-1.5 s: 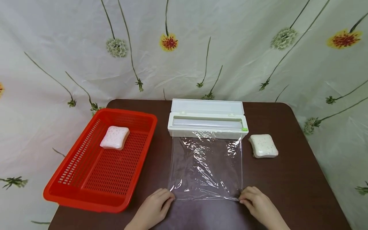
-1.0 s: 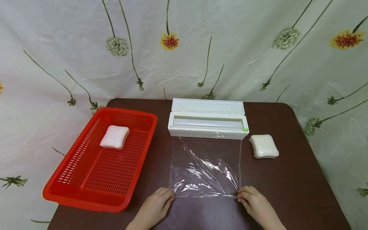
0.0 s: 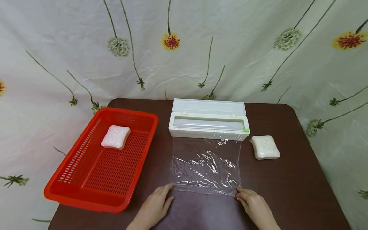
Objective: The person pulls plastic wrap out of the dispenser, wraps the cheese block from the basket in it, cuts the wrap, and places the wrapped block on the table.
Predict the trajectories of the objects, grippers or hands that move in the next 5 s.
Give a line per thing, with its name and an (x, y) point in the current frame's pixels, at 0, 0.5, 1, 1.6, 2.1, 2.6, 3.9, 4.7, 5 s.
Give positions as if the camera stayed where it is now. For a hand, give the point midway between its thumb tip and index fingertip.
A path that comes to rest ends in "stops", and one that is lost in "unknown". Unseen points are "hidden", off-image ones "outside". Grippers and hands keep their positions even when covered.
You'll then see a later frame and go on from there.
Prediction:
white square cheese block: (116, 137) (116, 137) (116, 137) (118, 136) (117, 136) (118, 135) (121, 122) (207, 159) (208, 168)
left hand: (167, 191) (163, 185) (138, 165) (110, 132) (108, 132) (111, 139) (110, 126) (193, 160) (196, 167)

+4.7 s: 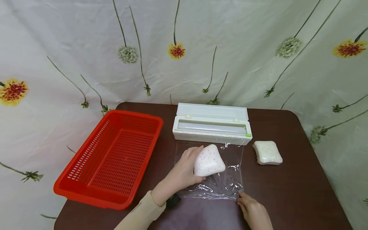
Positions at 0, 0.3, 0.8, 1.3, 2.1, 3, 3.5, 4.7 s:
white square cheese block: (209, 160) (210, 170) (208, 171) (207, 172) stops
left hand: (195, 161) (198, 169) (198, 171) (195, 172) (178, 190) (170, 190) (171, 178) (171, 173)
right hand: (230, 202) (230, 202) (231, 202) (230, 202) (230, 202) (232, 198) (235, 185) (230, 178)

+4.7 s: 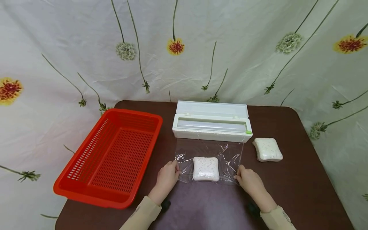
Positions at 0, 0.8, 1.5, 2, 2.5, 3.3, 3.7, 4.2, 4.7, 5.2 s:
white square cheese block: (206, 169) (206, 169) (206, 169) (206, 169) (206, 167) (208, 155) (207, 149) (207, 143) stops
clear plastic wrap sheet: (208, 163) (208, 163) (208, 164) (208, 163) (209, 162) (211, 153) (211, 150) (210, 144) (210, 144) (208, 147)
left hand: (171, 171) (171, 172) (176, 182) (175, 175) (175, 171) (177, 151) (177, 141) (177, 134) (174, 132) (172, 130)
right hand: (230, 176) (231, 175) (224, 183) (226, 181) (230, 181) (234, 160) (232, 150) (232, 141) (231, 138) (235, 135)

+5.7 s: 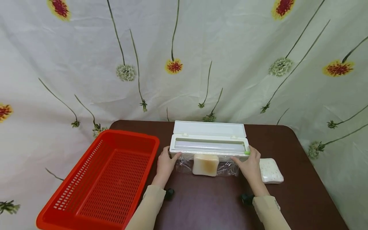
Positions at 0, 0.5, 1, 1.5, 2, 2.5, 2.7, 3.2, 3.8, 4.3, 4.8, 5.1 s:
green sliding cutter tab: (247, 153) (247, 153) (247, 153) (247, 153) (247, 153) (247, 153) (247, 153) (248, 153) (246, 153) (243, 153) (225, 151) (214, 149)
left hand: (169, 150) (169, 151) (168, 150) (169, 144) (207, 148) (232, 150) (236, 151) (239, 153) (235, 152) (232, 150) (217, 148) (203, 148)

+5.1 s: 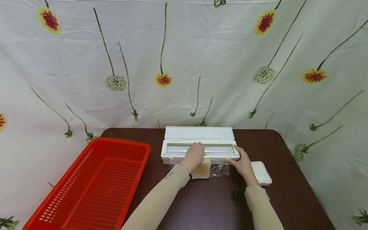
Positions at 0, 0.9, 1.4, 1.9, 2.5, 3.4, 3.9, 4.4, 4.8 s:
green sliding cutter tab: (205, 154) (175, 154) (166, 154) stops
left hand: (194, 153) (165, 155) (156, 154) (161, 157) (169, 161) (171, 162) (169, 165) (169, 168) (172, 169)
right hand: (223, 152) (223, 153) (224, 152) (224, 153) (223, 160) (216, 164) (219, 167) (217, 168) (215, 167)

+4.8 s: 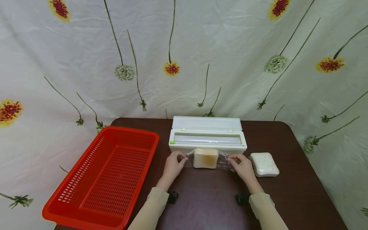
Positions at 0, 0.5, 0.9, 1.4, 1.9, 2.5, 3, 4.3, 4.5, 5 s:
white square cheese block: (205, 158) (208, 165) (208, 172) (208, 177) stops
clear plastic wrap sheet: (208, 160) (209, 166) (209, 173) (209, 177) stops
left hand: (179, 158) (178, 162) (178, 170) (179, 173) (180, 171) (181, 171) (183, 171) (187, 170) (190, 170) (198, 176)
right hand: (221, 158) (226, 162) (227, 165) (226, 171) (224, 172) (219, 171) (212, 170) (199, 180) (204, 177) (212, 174)

